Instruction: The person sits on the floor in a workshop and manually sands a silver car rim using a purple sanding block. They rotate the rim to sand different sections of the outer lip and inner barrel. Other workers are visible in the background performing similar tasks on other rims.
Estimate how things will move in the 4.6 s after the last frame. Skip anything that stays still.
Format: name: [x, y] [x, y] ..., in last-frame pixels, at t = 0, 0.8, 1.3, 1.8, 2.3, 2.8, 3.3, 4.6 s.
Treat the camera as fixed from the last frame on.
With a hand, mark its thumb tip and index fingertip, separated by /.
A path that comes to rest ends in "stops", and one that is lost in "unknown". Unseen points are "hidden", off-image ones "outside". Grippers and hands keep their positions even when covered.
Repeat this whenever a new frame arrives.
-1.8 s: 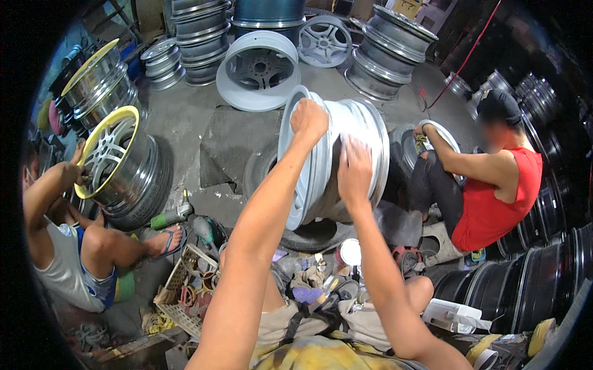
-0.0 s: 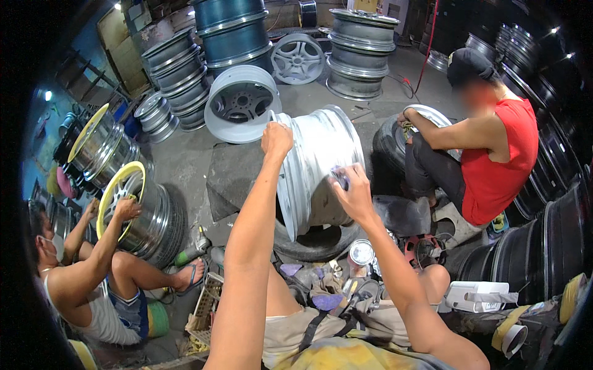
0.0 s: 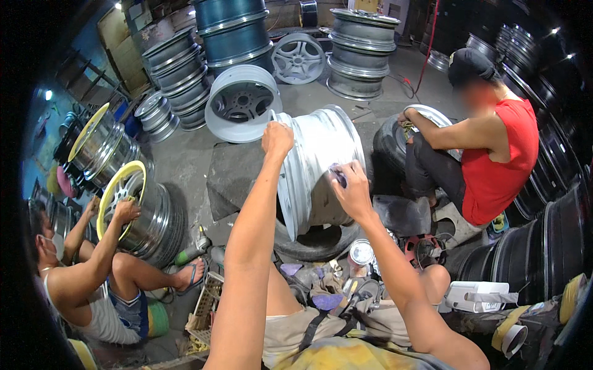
purple sandpaper: [337, 176] [326, 138] [335, 159] [331, 141] [333, 171] [326, 152] [320, 163] [330, 142]
right hand: [334, 174]/[337, 167] [326, 143]/[326, 135] [334, 164]/[332, 154] [336, 149]/[334, 140] [331, 180]/[330, 166] [331, 161]/[325, 149] [328, 173]/[321, 158] [335, 153]/[329, 141]

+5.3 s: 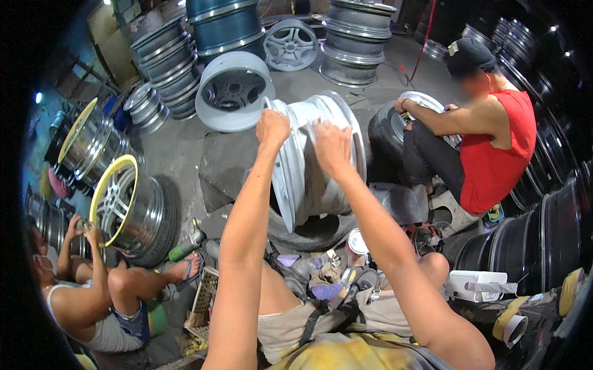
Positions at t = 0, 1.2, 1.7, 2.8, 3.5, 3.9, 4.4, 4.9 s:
purple sandpaper: [320, 126] [336, 234] [321, 194] [309, 131] [312, 129] [311, 126] [324, 153] [319, 163]
left hand: [279, 112]/[272, 119] [335, 228]/[331, 215] [314, 186]/[327, 196] [309, 151]/[312, 132] [316, 144]/[316, 124] [320, 143]/[315, 125] [328, 169]/[327, 152] [321, 182]/[322, 160]
right hand: [321, 134]/[317, 124] [339, 236]/[338, 236] [339, 196]/[335, 193] [329, 108]/[338, 110] [330, 108]/[338, 111] [332, 110]/[339, 111] [337, 110]/[344, 111] [336, 113]/[342, 114]

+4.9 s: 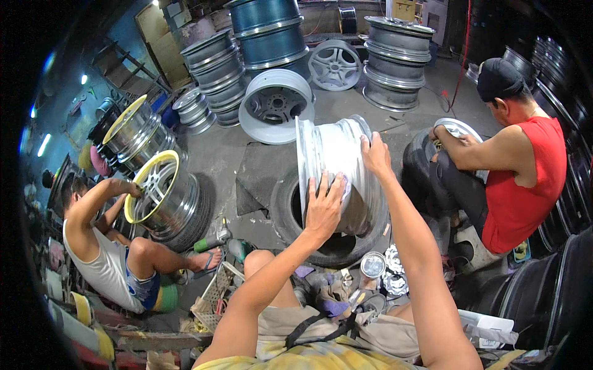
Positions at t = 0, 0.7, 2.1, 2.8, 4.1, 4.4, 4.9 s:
purple sandpaper: [341, 182] [343, 145] [341, 140] [344, 172] [337, 155] [329, 153] [335, 160]
left hand: [341, 200]/[344, 180] [347, 160]/[348, 142] [347, 157]/[343, 139] [341, 190]/[344, 170] [341, 168]/[338, 150] [332, 167]/[331, 146] [336, 178]/[336, 157]

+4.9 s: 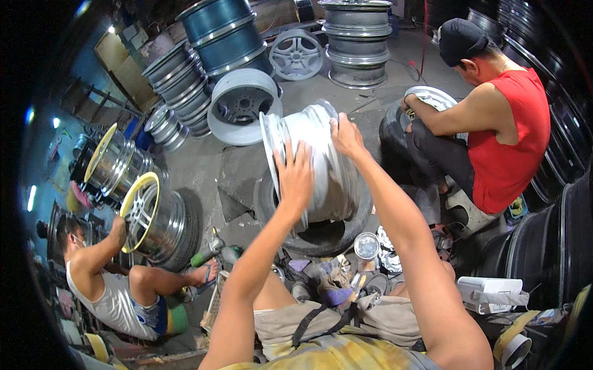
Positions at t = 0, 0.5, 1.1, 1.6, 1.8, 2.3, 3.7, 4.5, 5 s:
purple sandpaper: [307, 151] [308, 170] [317, 208] [346, 223] [360, 224] [378, 210] [361, 195] [310, 144] [310, 158]
left hand: [311, 168]/[307, 147] [313, 186]/[311, 165] [317, 223]/[320, 204] [340, 227]/[339, 236] [340, 234]/[337, 239] [306, 208]/[306, 189] [299, 178]/[300, 169] [273, 124]/[269, 131] [270, 124]/[267, 132]
right hand: [332, 120]/[339, 122] [332, 119]/[339, 121] [333, 118]/[339, 120] [352, 230]/[350, 228] [361, 229]/[358, 227] [382, 218]/[379, 210] [355, 199]/[360, 191] [311, 156]/[308, 145] [312, 165]/[309, 156]

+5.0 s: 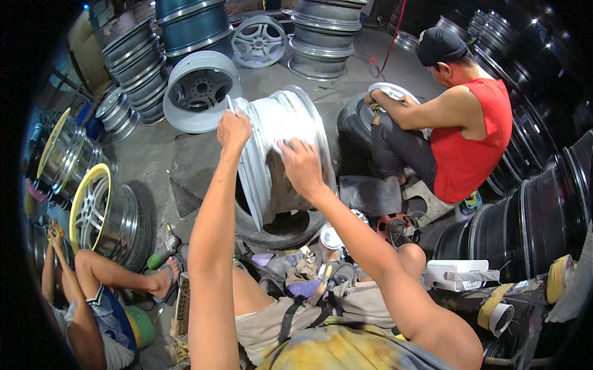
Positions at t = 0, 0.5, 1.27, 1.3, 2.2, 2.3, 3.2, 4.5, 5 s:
purple sandpaper: [284, 146] [347, 158] [300, 145] [298, 146] [288, 129] [289, 135] [292, 129] [291, 132] [298, 151]
left hand: [240, 108]/[235, 117] [244, 106]/[239, 116] [244, 105]/[244, 117] stops
right hand: [285, 153]/[282, 143] [352, 158]/[346, 162] [298, 155]/[297, 143] [297, 156]/[296, 144] [289, 140]/[288, 130] [288, 146]/[287, 136] [291, 138]/[289, 128] [292, 146]/[290, 135] [296, 158]/[294, 145]

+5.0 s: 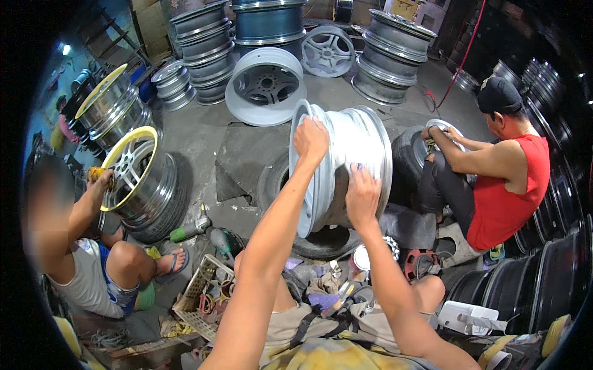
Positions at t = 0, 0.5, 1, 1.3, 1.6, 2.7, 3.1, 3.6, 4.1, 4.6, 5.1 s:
purple sandpaper: [358, 169] [354, 139] [356, 167] [365, 169] [359, 142] [354, 199] [382, 215] [381, 225] [387, 227] [370, 193] [368, 184]
left hand: [317, 118]/[312, 126] [320, 118]/[315, 126] [319, 116]/[315, 123] [322, 117]/[317, 124] [321, 117]/[317, 125] [314, 114]/[308, 122] [325, 117]/[314, 106] [348, 192]/[351, 164] [351, 189]/[351, 160] [330, 119]/[319, 98] [315, 115]/[308, 121]
right hand: [355, 176]/[355, 163] [353, 155]/[351, 143] [354, 169]/[353, 158] [357, 170]/[358, 159] [355, 152]/[357, 141] [355, 208]/[355, 196] [389, 217]/[379, 213] [381, 224]/[379, 226] [381, 229]/[388, 230] [370, 199]/[373, 195] [368, 177]/[373, 177]

